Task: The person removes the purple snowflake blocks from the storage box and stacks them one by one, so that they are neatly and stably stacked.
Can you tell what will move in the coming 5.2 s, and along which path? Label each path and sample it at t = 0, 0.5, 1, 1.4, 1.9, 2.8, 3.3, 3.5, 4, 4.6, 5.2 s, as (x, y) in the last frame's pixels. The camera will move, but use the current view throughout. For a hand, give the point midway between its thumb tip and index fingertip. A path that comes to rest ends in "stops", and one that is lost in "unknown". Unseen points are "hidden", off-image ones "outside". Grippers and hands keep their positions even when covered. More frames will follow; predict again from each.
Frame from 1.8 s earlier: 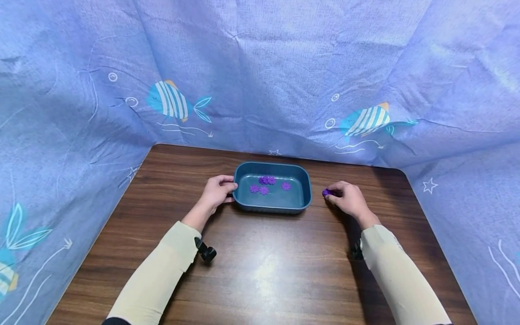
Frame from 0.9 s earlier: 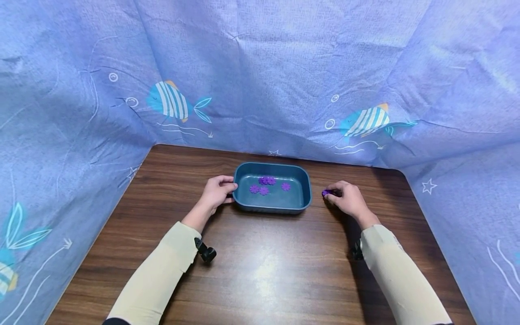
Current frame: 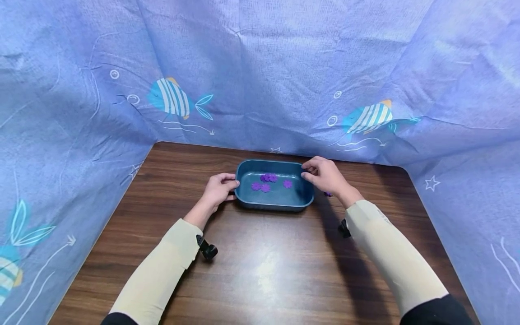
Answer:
purple snowflake block: (288, 184) (288, 184) (288, 184) (287, 183) (287, 184) (287, 183) (289, 178) (290, 177) (300, 176) (319, 178) (330, 187)
right hand: (303, 172) (285, 178) (284, 182) (288, 188) (285, 186) (284, 186) (287, 180) (289, 178) (300, 176) (320, 179) (332, 187)

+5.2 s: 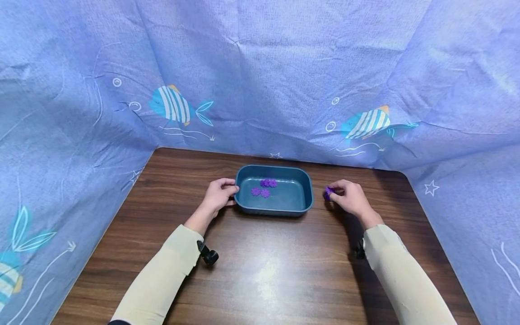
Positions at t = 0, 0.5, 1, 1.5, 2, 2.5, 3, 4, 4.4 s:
right hand: (331, 191) (333, 196) (331, 197) (331, 197) (333, 194) (322, 180) (297, 176) (272, 186) (272, 188)

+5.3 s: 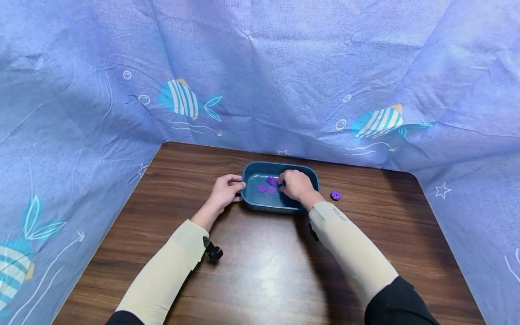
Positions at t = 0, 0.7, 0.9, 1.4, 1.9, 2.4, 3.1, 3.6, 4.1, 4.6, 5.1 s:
purple snowflake block: (279, 181) (281, 182) (280, 182) (285, 182) (301, 178) (320, 178) (339, 191) (337, 194) stops
right hand: (279, 186) (280, 184) (280, 183) (283, 181) (301, 178) (321, 178) (341, 191) (341, 195) (340, 196) (340, 196) (340, 183)

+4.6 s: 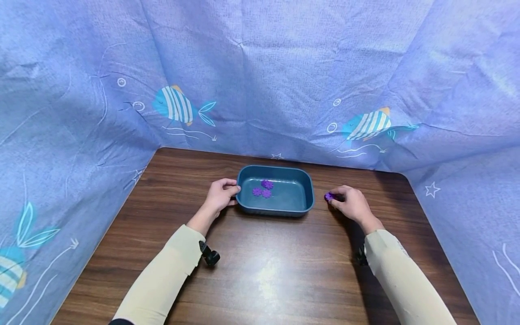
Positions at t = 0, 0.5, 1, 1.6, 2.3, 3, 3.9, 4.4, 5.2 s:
purple snowflake block: (266, 193) (266, 193) (266, 193) (266, 193) (266, 193) (266, 192) (286, 182) (305, 182) (330, 191)
right hand: (333, 197) (332, 185) (299, 176) (270, 191) (265, 194) (267, 193) (286, 183) (306, 182) (333, 191)

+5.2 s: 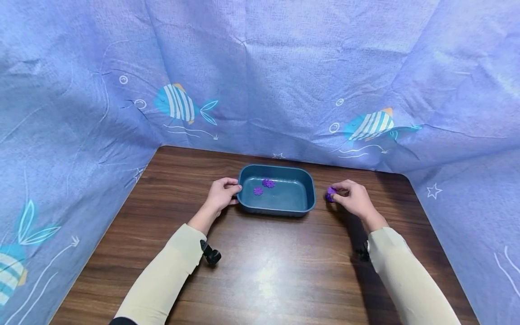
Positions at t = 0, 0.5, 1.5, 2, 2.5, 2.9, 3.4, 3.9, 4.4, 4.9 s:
right hand: (334, 191) (336, 195) (335, 197) (334, 198) (334, 193) (318, 179) (284, 178) (270, 184) stops

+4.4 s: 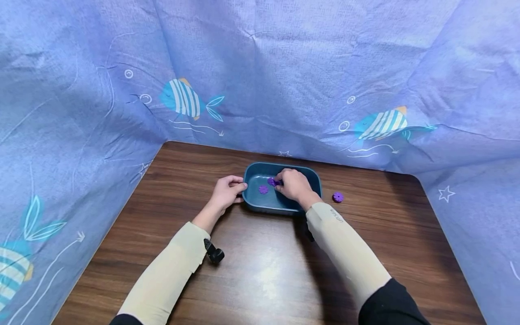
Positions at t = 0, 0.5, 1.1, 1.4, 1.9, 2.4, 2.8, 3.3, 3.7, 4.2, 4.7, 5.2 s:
purple snowflake block: (275, 182) (275, 183) (279, 183) (289, 182) (307, 179) (331, 184) (340, 192) (339, 195) (338, 196) (338, 197) (338, 197) hidden
right hand: (275, 185) (275, 185) (280, 184) (288, 181) (307, 179) (332, 184) (341, 191) (342, 196) (341, 196) (341, 195) (323, 178) (292, 175)

